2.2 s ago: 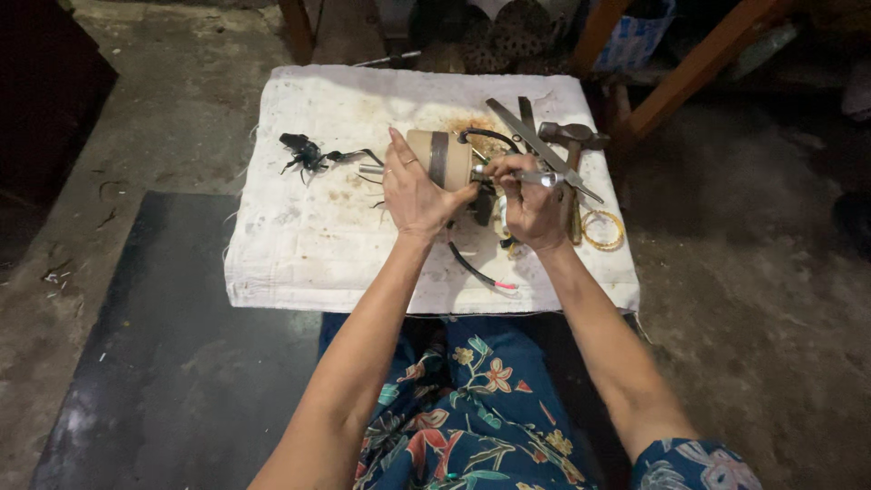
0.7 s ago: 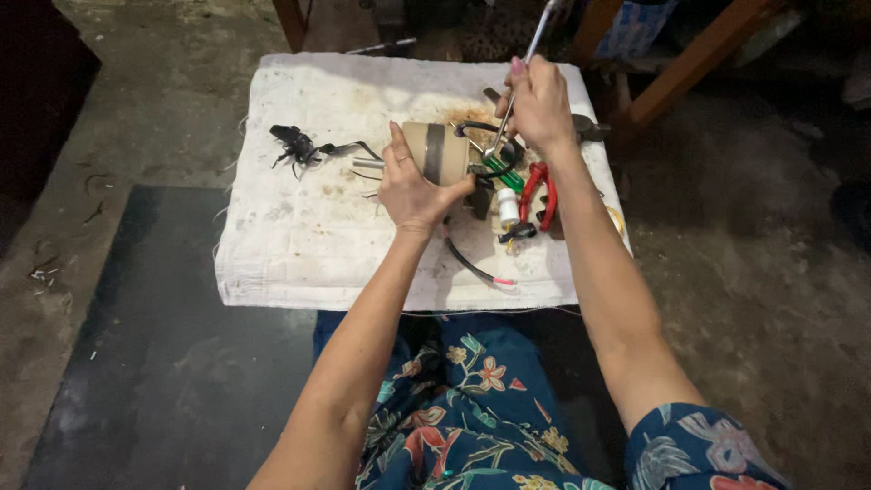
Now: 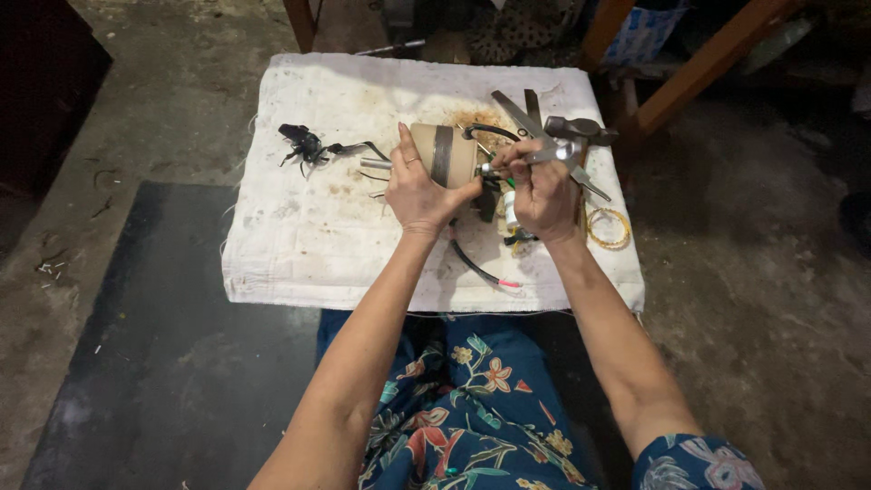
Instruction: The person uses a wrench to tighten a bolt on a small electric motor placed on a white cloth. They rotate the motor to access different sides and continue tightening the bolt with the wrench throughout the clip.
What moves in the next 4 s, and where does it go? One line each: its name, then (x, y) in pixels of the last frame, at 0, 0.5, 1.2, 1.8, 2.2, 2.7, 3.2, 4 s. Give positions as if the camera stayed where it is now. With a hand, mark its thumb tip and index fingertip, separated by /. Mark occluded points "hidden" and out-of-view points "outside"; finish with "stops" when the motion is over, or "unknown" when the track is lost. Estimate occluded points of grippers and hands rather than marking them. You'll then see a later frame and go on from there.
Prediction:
silver ring wrench: (525, 158) (513, 194) (497, 97) (542, 137) (524, 187) (512, 166) (498, 95) (545, 119)
right hand: (512, 158)/(508, 157) (494, 186)/(498, 177) (490, 81)/(489, 107) (535, 133)/(526, 139) (504, 180)/(505, 173) (501, 162)/(496, 159) (486, 82)/(489, 110) (533, 117)/(523, 133)

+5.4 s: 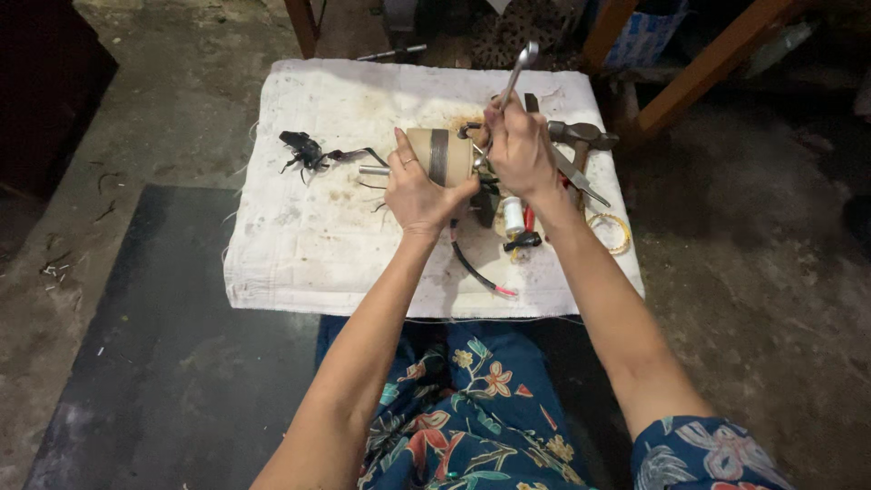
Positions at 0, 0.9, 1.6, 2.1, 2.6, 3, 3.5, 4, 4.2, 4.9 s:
silver ring wrench: (504, 103) (544, 88) (524, 139) (517, 114) (497, 93) (496, 98) (539, 120) (524, 139) (514, 128) (506, 91)
right hand: (492, 107)/(490, 117) (538, 73)/(526, 98) (507, 138)/(501, 145) (496, 116)/(494, 123) (487, 78)/(489, 106) (487, 81)/(485, 107) (531, 117)/(520, 134) (507, 143)/(499, 149) (498, 128)/(493, 136) (491, 93)/(496, 113)

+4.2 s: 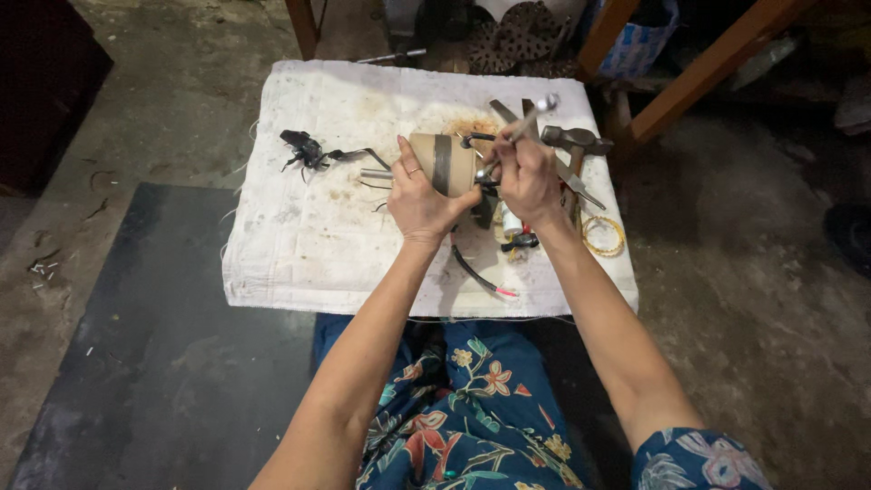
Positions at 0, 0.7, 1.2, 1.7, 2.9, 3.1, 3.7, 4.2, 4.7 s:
silver ring wrench: (516, 135) (508, 98) (502, 100) (501, 103) (494, 143) (493, 149) (491, 170) (491, 156) (473, 156)
beige cylindrical electric motor: (441, 170) (440, 170) (442, 171) (442, 173) (429, 185) (434, 188) (438, 193) (436, 191) (431, 176)
left hand: (479, 190)/(393, 137) (481, 191)/(394, 137) (478, 192)/(395, 137) (478, 193)/(397, 140) (410, 127)/(387, 161) (423, 133)/(406, 167) (431, 149)/(411, 185) (440, 175)/(401, 148) (435, 189)/(410, 128)
right hand: (500, 135)/(495, 143) (494, 100)/(498, 120) (493, 95)/(494, 115) (487, 97)/(489, 125) (482, 151)/(481, 155) (471, 128)/(478, 155) (463, 150)/(457, 153) (464, 181)/(465, 152) (457, 194)/(472, 159)

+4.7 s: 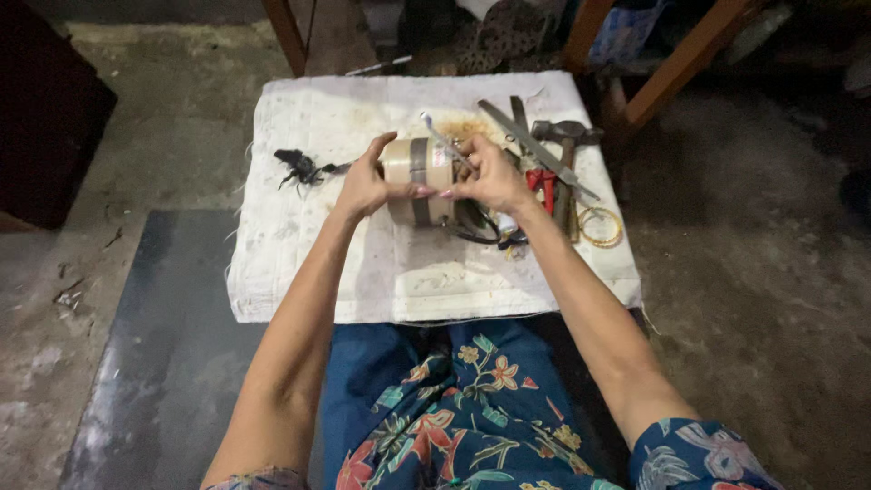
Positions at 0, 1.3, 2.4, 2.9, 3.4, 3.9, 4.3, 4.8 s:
silver ring wrench: (459, 159) (494, 108) (493, 113) (502, 123) (499, 133) (483, 126) (498, 154) (484, 172)
left hand: (423, 194)/(396, 137) (458, 181)/(408, 134) (458, 170)/(410, 141) stops
right hand: (446, 198)/(458, 161) (508, 91)/(483, 103) (496, 101)/(485, 118) (481, 123)/(475, 139) (474, 134)/(470, 145) (469, 135)/(467, 142) (471, 151)/(470, 158) (462, 166)/(464, 168)

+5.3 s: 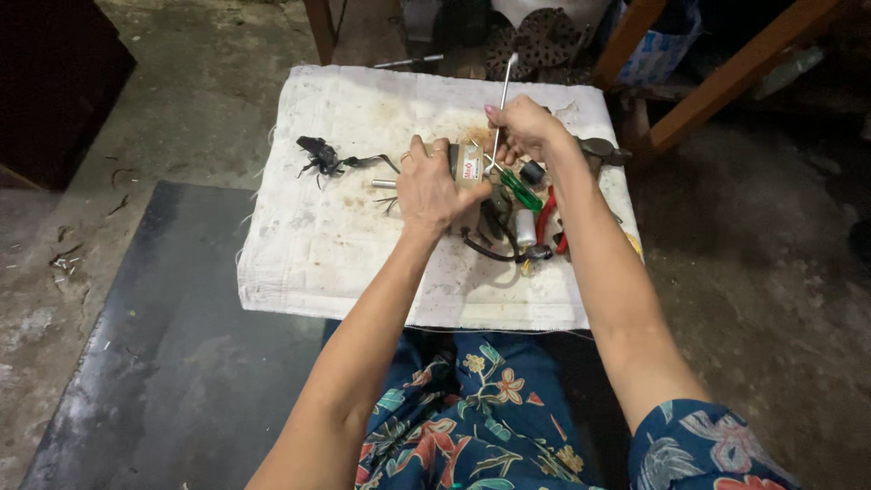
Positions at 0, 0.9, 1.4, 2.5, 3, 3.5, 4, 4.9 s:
silver ring wrench: (501, 114) (534, 119) (533, 163) (511, 201) (508, 96) (511, 100) (540, 151) (515, 217)
right hand: (487, 107)/(490, 128) (525, 105)/(520, 125) (509, 160)/(508, 163) (489, 186)/(492, 179) (493, 99)/(496, 123) (503, 94)/(500, 120) (521, 150)/(514, 159) (491, 200)/(497, 195)

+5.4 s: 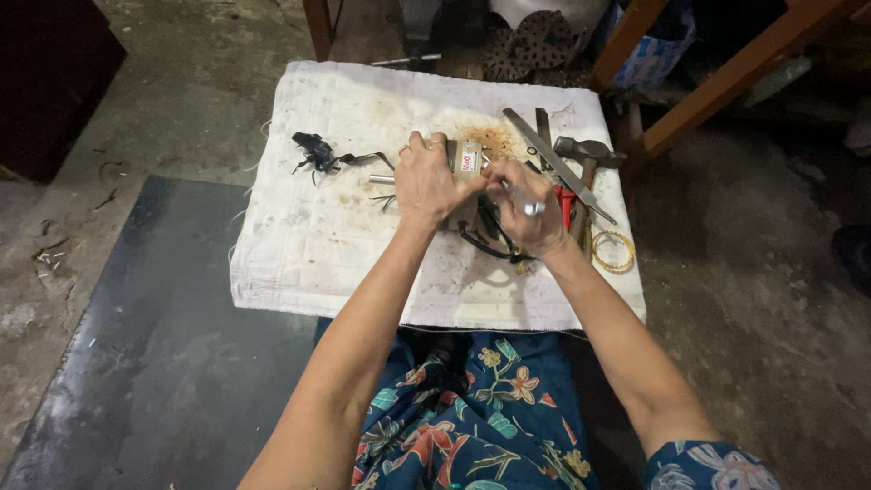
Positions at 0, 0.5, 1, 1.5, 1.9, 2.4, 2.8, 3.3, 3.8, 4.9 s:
silver ring wrench: (510, 192) (517, 104) (508, 91) (503, 104) (514, 106) (533, 105) (532, 174) (514, 217) (510, 223) (515, 154)
right hand: (495, 182)/(493, 176) (493, 112)/(496, 130) (493, 92)/(494, 120) (487, 99)/(492, 120) (503, 100)/(501, 124) (522, 99)/(513, 122) (515, 169)/(505, 168) (492, 200)/(500, 195) (497, 205)/(498, 197) (498, 153)/(500, 155)

